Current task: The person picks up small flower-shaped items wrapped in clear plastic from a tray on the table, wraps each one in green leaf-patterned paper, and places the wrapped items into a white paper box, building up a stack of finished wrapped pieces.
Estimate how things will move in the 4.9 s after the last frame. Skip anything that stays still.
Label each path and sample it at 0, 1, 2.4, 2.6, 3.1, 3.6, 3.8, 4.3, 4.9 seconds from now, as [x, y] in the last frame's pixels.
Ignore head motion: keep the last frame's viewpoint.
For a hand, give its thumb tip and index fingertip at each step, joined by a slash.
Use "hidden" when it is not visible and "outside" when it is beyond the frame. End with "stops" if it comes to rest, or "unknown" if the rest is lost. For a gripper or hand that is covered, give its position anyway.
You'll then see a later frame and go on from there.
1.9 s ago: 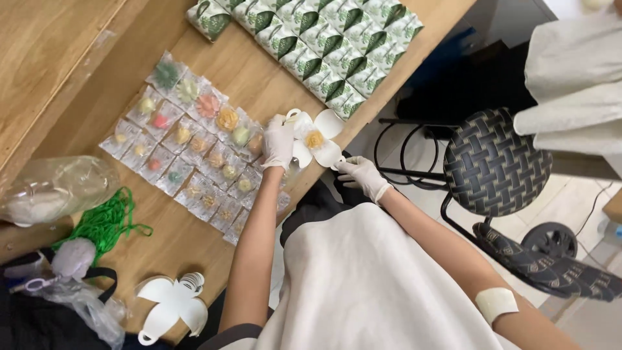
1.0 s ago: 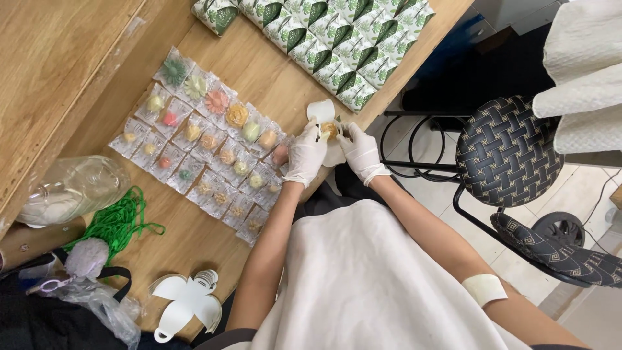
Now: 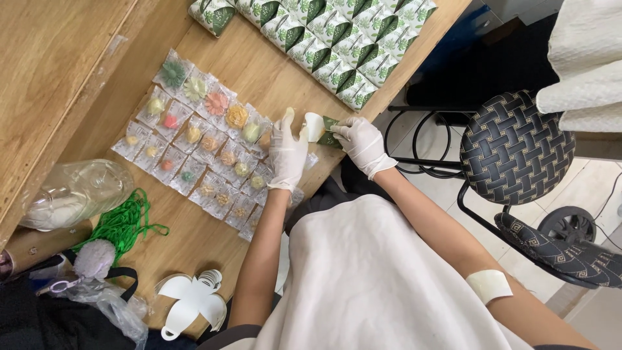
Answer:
green leaf-patterned folding paper box: [327, 131] [336, 132] [328, 137] [326, 145] [327, 135] [331, 133] [331, 133] [326, 140] [243, 72]
left hand: [306, 132]/[293, 111] [332, 138]/[330, 125] [319, 152]/[305, 136] [305, 144]/[295, 140] [309, 134]/[308, 123] [326, 137]/[323, 121] [328, 137]/[324, 122] [327, 144]/[315, 131] [283, 197]/[272, 191]
right hand: [335, 135]/[332, 128] [340, 135]/[341, 127] [329, 136]/[326, 125] [338, 135]/[334, 122] [340, 137]/[342, 130] [343, 130]/[344, 128] [344, 132]/[345, 129] [338, 145]/[340, 134] [256, 67]/[252, 62]

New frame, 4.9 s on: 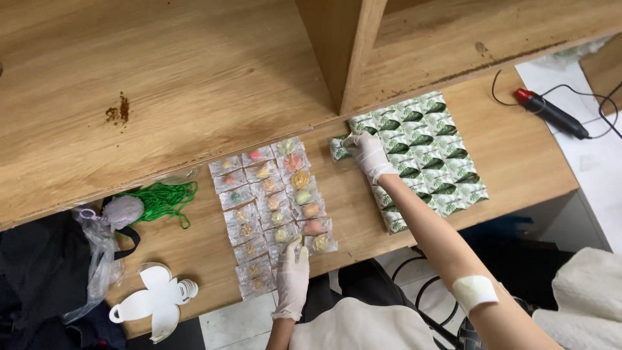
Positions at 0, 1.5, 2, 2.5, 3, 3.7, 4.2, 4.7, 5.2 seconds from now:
green leaf-patterned folding paper box: [342, 148] [334, 134] stops
green leaf-patterned folding paper box: [155, 301] [155, 301] [131, 303] [151, 292] [137, 304] [198, 254] [320, 221] [350, 235] [343, 237]
pale yellow flower in clear plastic: [322, 243] [322, 243] [322, 243] [322, 243] [316, 241] [317, 241] [358, 241] [367, 237] [344, 236]
left hand: [306, 250]/[300, 239] [141, 333]/[137, 321] [139, 316]/[127, 308] [157, 320]/[155, 319] [122, 334]/[125, 333] [203, 307]/[204, 300] [314, 267]/[319, 263] [347, 269]/[349, 269] [333, 245]/[329, 234]
right hand: [347, 149]/[346, 144] [327, 201]/[325, 191] [324, 236]/[330, 227] [319, 242]/[336, 232] [305, 249]/[327, 237] [305, 249]/[321, 239] [355, 242]/[362, 235] [374, 237]/[380, 230] [352, 237]/[361, 235]

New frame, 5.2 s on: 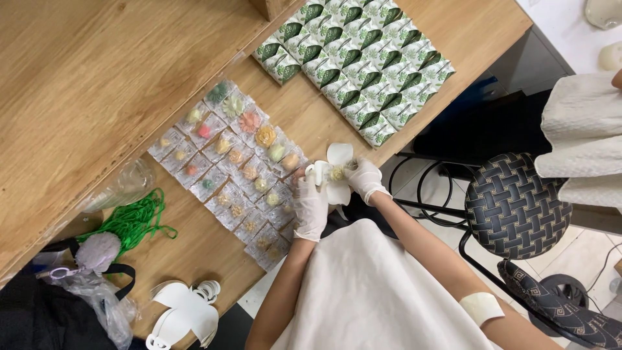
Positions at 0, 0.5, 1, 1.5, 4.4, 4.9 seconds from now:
green leaf-patterned folding paper box: [335, 175] [338, 175] [332, 174] [329, 164] [335, 147] [325, 134]
left hand: [329, 185]/[321, 177] [316, 173]/[301, 162] [322, 176]/[321, 171] [332, 176]/[328, 163] [332, 157]/[334, 150] [323, 136]/[323, 129]
right hand: [344, 171]/[352, 166] [365, 179]/[383, 167] [350, 177]/[352, 174] [334, 177]/[336, 165] unknown

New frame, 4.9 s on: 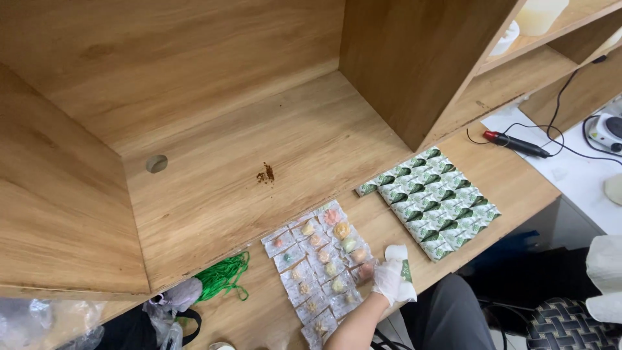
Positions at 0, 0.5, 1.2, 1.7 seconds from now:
green leaf-patterned folding paper box: [401, 271] [408, 277] [415, 282] [416, 281]
left hand: [401, 271]/[402, 265] [408, 282]/[407, 271] [419, 292]/[416, 274] [414, 290]/[416, 271]

